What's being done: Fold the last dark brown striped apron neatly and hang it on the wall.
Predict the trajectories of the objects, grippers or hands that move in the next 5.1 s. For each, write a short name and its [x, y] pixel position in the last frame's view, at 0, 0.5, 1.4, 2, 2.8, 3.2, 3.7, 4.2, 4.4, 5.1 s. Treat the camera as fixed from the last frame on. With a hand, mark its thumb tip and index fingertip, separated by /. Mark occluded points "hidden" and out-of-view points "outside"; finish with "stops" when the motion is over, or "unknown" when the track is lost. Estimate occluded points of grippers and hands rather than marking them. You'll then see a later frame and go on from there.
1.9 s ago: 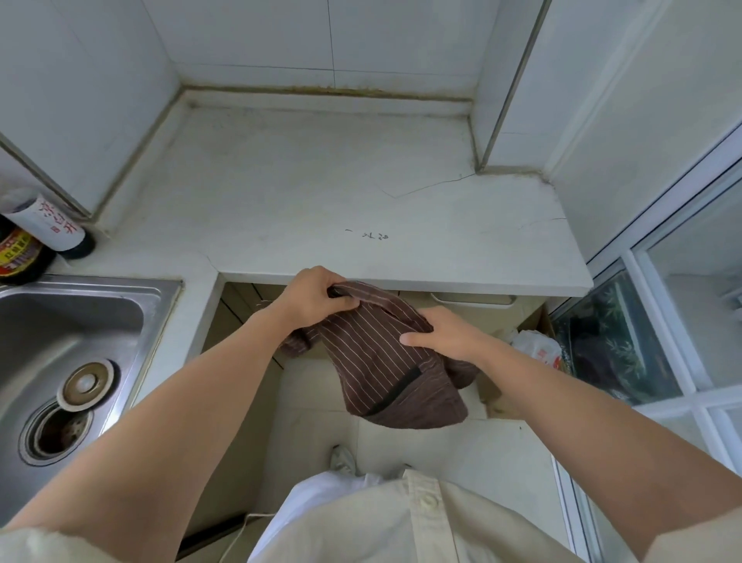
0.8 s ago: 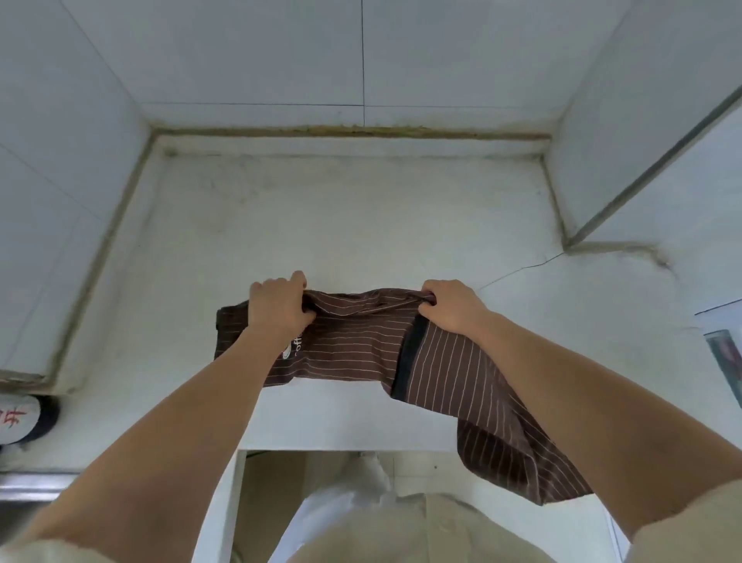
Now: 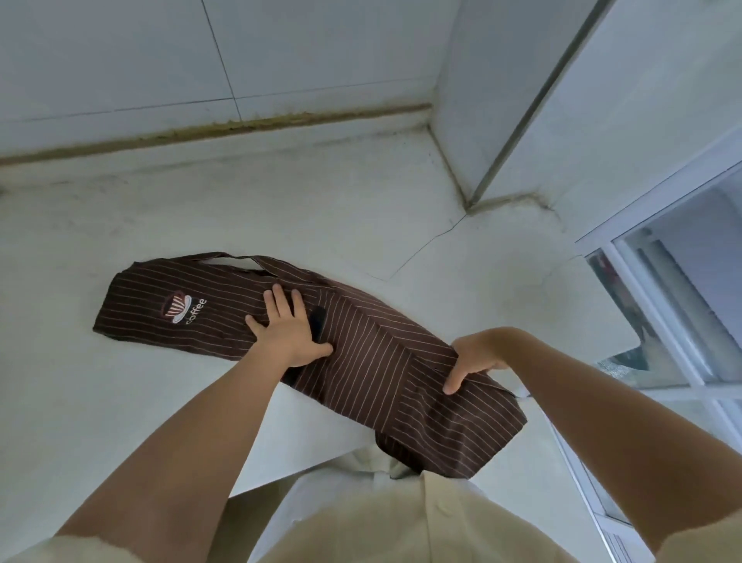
dark brown striped apron: [336, 348] [324, 331] [340, 329] [332, 338] [337, 341] [338, 339] [358, 327] [357, 327] [362, 326] [346, 345]
left hand: [332, 346]/[292, 289] [319, 379]/[256, 312] [426, 313]/[429, 319] [358, 336]/[323, 323] [389, 357]/[330, 335] [403, 361]/[337, 336] [384, 336]/[362, 330] [353, 308]/[350, 275] [372, 308]/[359, 314] [331, 317]/[333, 306]
right hand: [444, 392]/[445, 371] [458, 254]/[459, 242] [490, 278]/[478, 287] [501, 311]/[512, 309] [509, 340]/[524, 368] [510, 311]/[500, 295] [531, 278]/[532, 284] [458, 279]/[444, 269] [443, 285]/[463, 303] [434, 324]/[449, 333]

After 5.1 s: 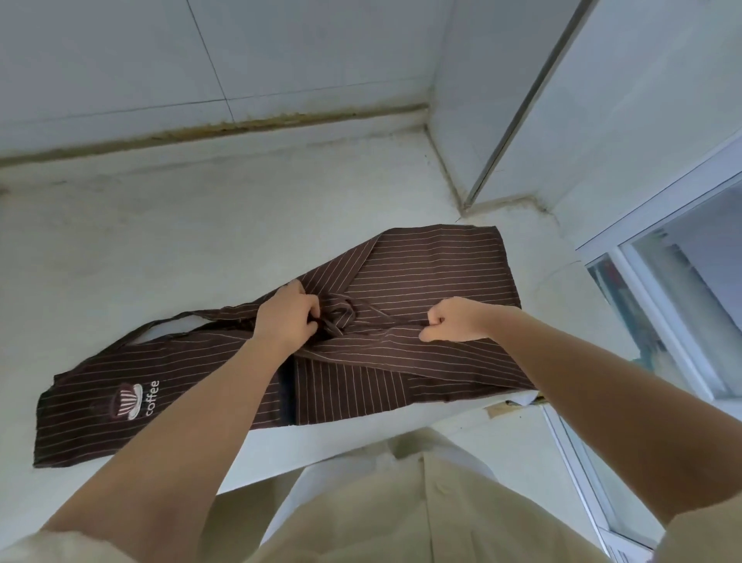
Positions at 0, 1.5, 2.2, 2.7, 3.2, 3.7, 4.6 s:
dark brown striped apron: [330, 348] [323, 350] [340, 339] [359, 335] [358, 320] [369, 316] [377, 305]
left hand: [317, 320]/[320, 309] [263, 279]/[270, 279] [315, 253]/[308, 278] [377, 252]/[373, 254] [372, 237]/[353, 231] [422, 248]/[412, 235] [412, 222]/[402, 222]
right hand: [420, 330]/[436, 339] [405, 343]/[408, 369] [473, 245]/[476, 246] [486, 242]/[494, 248] [490, 229]/[495, 233] [496, 241]/[499, 246] [506, 241]/[513, 245]

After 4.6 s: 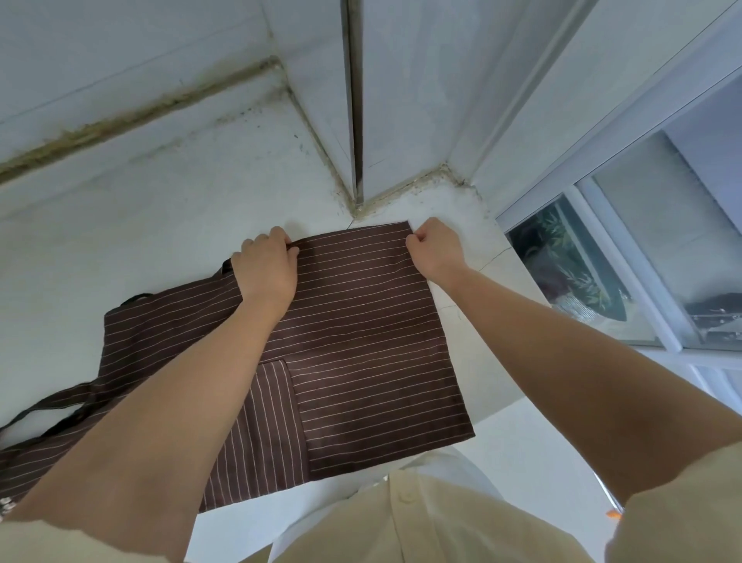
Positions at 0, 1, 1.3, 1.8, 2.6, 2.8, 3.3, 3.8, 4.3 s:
dark brown striped apron: [261, 371] [281, 369] [279, 366] [273, 371] [259, 385] [250, 393] [255, 394] [255, 393] [242, 393]
left hand: [292, 243]/[282, 243] [397, 290]/[400, 249] [350, 267]/[338, 233] [266, 271]/[249, 247] [143, 367]/[132, 357] [137, 375]/[162, 372] [166, 383]/[167, 356] [150, 377]/[151, 375] [126, 365]/[105, 343]
right hand: [418, 238]/[422, 250] [445, 321]/[456, 337] [451, 320]/[459, 300] [429, 249]/[426, 238] [297, 304]/[284, 276] [237, 276]/[223, 252] [243, 310]/[256, 317] [214, 317]/[237, 318] [152, 301]/[166, 310]

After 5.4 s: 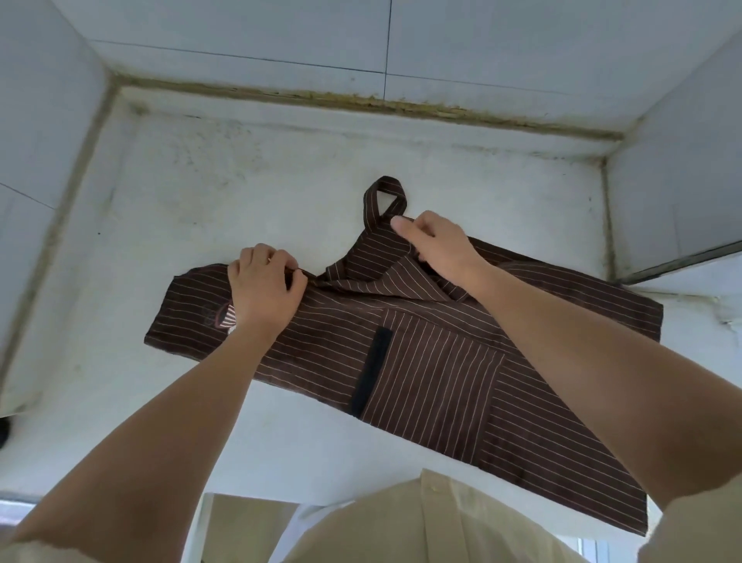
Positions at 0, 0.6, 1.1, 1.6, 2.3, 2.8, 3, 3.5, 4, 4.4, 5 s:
dark brown striped apron: [435, 348] [430, 354] [429, 347] [427, 348] [421, 345] [420, 345] [419, 345] [420, 346] [425, 349] [423, 354] [423, 347]
left hand: [296, 267]/[290, 267] [280, 279]/[273, 273] [345, 257]/[339, 254] [362, 244]/[360, 240] [353, 244]/[354, 241] [350, 246]/[351, 243] [351, 245]/[352, 241] [340, 245]/[355, 242] [322, 280]/[317, 275] [337, 320]/[332, 343] [290, 266]/[289, 260]
right hand: [392, 221]/[406, 236] [393, 218]/[390, 218] [388, 229]/[388, 195] [398, 231]/[390, 222] [439, 176]/[437, 164] [404, 231]/[412, 240] [483, 144]/[485, 144] [372, 212]/[371, 208] [374, 261]/[378, 245] [418, 325]/[418, 333] [352, 218]/[361, 189]

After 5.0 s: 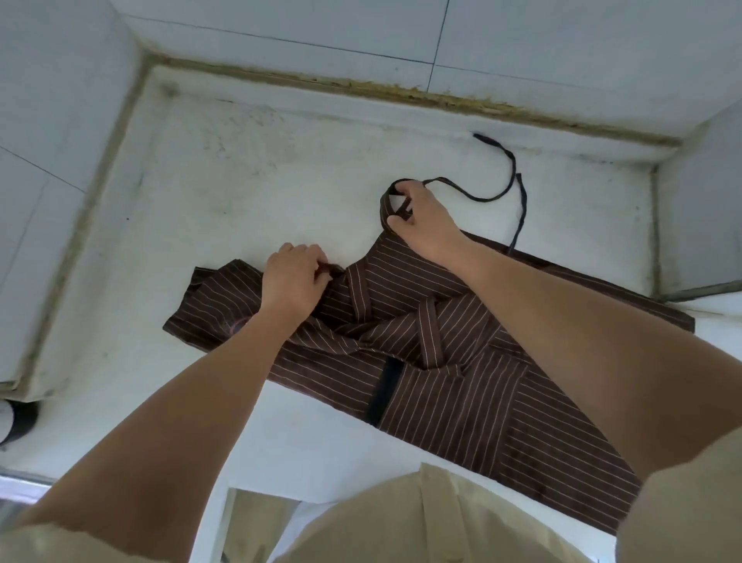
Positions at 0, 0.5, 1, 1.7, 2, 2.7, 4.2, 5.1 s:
dark brown striped apron: [454, 354] [452, 354] [455, 361] [454, 355] [437, 333] [438, 340] [424, 360] [449, 388]
left hand: [321, 263]/[319, 256] [274, 252]/[302, 240] [329, 305]/[343, 315] [349, 289]/[344, 270] [333, 246]/[328, 237] [364, 317]/[362, 308] [327, 292]/[317, 293] [521, 433]/[498, 370]
right hand: [389, 217]/[398, 186] [410, 176]/[405, 187] [453, 254]/[440, 236] [414, 273]/[429, 273] [412, 227]/[417, 207] [418, 356]/[422, 329] [424, 359]/[443, 301] [588, 463]/[603, 416]

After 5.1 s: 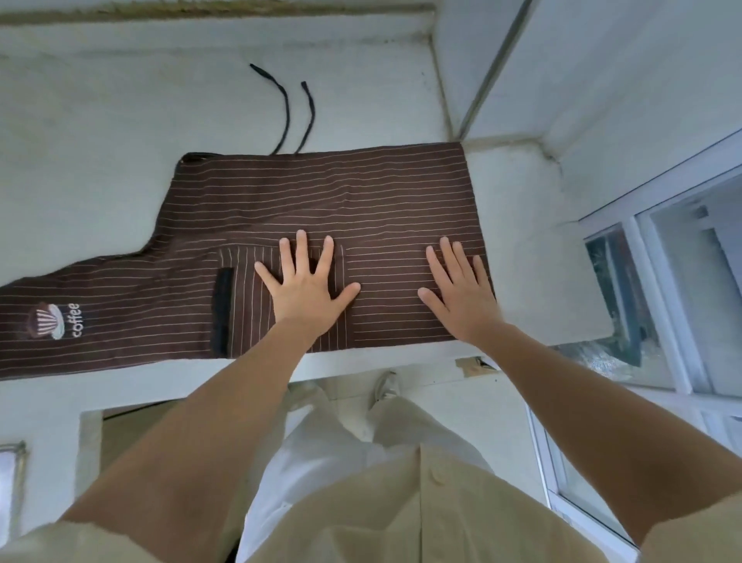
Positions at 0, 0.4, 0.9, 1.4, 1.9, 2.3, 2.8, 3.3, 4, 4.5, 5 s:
dark brown striped apron: [284, 261] [352, 261] [339, 258] [338, 274] [339, 270] [343, 271] [352, 273] [353, 269] [361, 258] [356, 258] [317, 256]
left hand: [358, 281]/[329, 236] [377, 284]/[373, 275] [252, 340]/[275, 374] [253, 368]/[268, 369] [307, 317]/[267, 310] [369, 317]/[345, 314] [363, 313]/[350, 332] [373, 316]/[320, 301] [353, 313]/[296, 309] [239, 319]/[217, 308] [102, 307]/[95, 320]
right hand: [422, 289]/[431, 250] [463, 247]/[471, 220] [292, 223]/[283, 213] [296, 233]/[283, 205] [289, 260]/[264, 221] [284, 230]/[266, 216] [315, 223]/[295, 196] [331, 264]/[298, 247] [314, 258]/[286, 245] [274, 286]/[243, 269] [141, 276]/[163, 256]

